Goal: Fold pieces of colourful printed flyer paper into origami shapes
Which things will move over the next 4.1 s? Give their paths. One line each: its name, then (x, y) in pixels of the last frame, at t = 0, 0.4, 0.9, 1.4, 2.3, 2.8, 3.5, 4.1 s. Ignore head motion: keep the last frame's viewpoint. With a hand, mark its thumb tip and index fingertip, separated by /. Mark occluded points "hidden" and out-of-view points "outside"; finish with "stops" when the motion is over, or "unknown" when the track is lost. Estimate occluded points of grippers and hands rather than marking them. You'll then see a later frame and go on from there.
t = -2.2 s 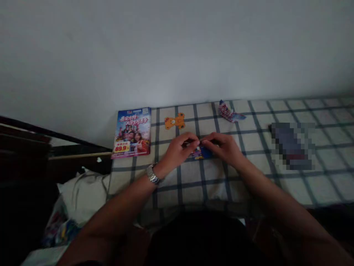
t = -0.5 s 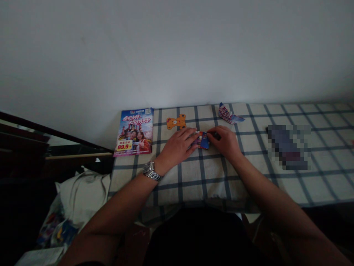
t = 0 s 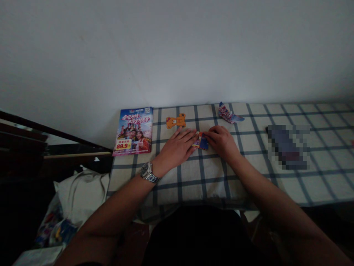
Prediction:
colourful partly folded flyer paper: (201, 141) (201, 141) (201, 141) (201, 141) (201, 140) (200, 139) (194, 141) (193, 141)
left hand: (196, 148)/(201, 136) (197, 148)/(202, 136) (195, 145)/(202, 136) (195, 142)/(201, 135) (196, 143)/(201, 137) (196, 149)/(201, 145) (192, 150)/(194, 146) (191, 149)/(193, 144)
right hand: (206, 137)/(202, 134) (206, 138)/(202, 138) (208, 145)/(203, 134) (206, 148)/(203, 134) (204, 147)/(203, 134) (206, 145)/(202, 136) (200, 146)/(197, 141) (199, 144)/(198, 145)

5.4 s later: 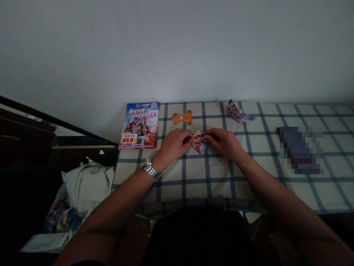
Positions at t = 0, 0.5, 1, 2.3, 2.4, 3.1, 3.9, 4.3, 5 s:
left hand: (193, 140)/(193, 139) (193, 138)/(194, 136) (194, 139)/(194, 138) (198, 139)/(199, 136) (198, 139)/(198, 137) (198, 138)/(198, 135) (199, 137)/(198, 133) (196, 136)/(195, 136) (201, 140)/(199, 137)
right hand: (205, 138)/(204, 137) (204, 137)/(201, 130) (202, 140)/(200, 131) (204, 141)/(205, 134) (204, 140)/(205, 134) (204, 140)/(205, 133) (207, 136)/(206, 138) stops

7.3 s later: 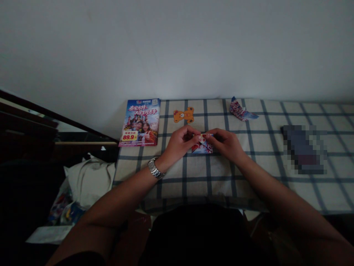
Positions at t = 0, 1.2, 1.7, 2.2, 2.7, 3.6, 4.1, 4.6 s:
left hand: (203, 137)/(199, 136) (201, 137)/(200, 135) (200, 139)/(199, 139) (202, 138)/(199, 140) (204, 142)/(200, 143) (200, 138)/(198, 136) (202, 140)/(204, 137) (199, 136)/(200, 133)

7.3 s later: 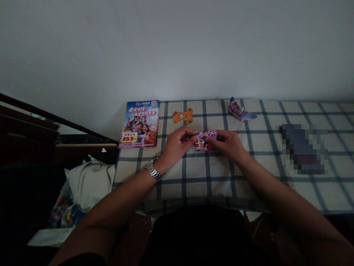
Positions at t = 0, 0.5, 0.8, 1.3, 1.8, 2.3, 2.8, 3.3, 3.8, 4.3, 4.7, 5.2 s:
left hand: (199, 138)/(197, 134) (200, 138)/(198, 136) (200, 138)/(199, 139) (198, 139)/(199, 139) (200, 137)/(197, 137) (201, 141)/(199, 139) (201, 138)/(196, 137) (204, 143)/(200, 142) (202, 140)/(197, 139) (204, 142)/(197, 145) (202, 140)/(197, 142) (202, 140)/(196, 143)

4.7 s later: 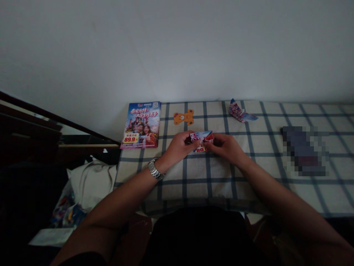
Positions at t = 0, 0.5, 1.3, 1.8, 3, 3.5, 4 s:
left hand: (203, 142)/(198, 143) (203, 141)/(197, 144) (200, 138)/(198, 138) (200, 139)/(197, 135) (195, 147)/(199, 140) stops
right hand: (204, 144)/(204, 145) (204, 145)/(204, 147) (206, 144)/(204, 145) (208, 141)/(206, 137) (208, 143)/(203, 138) (208, 145)/(204, 139) (209, 145)/(204, 141)

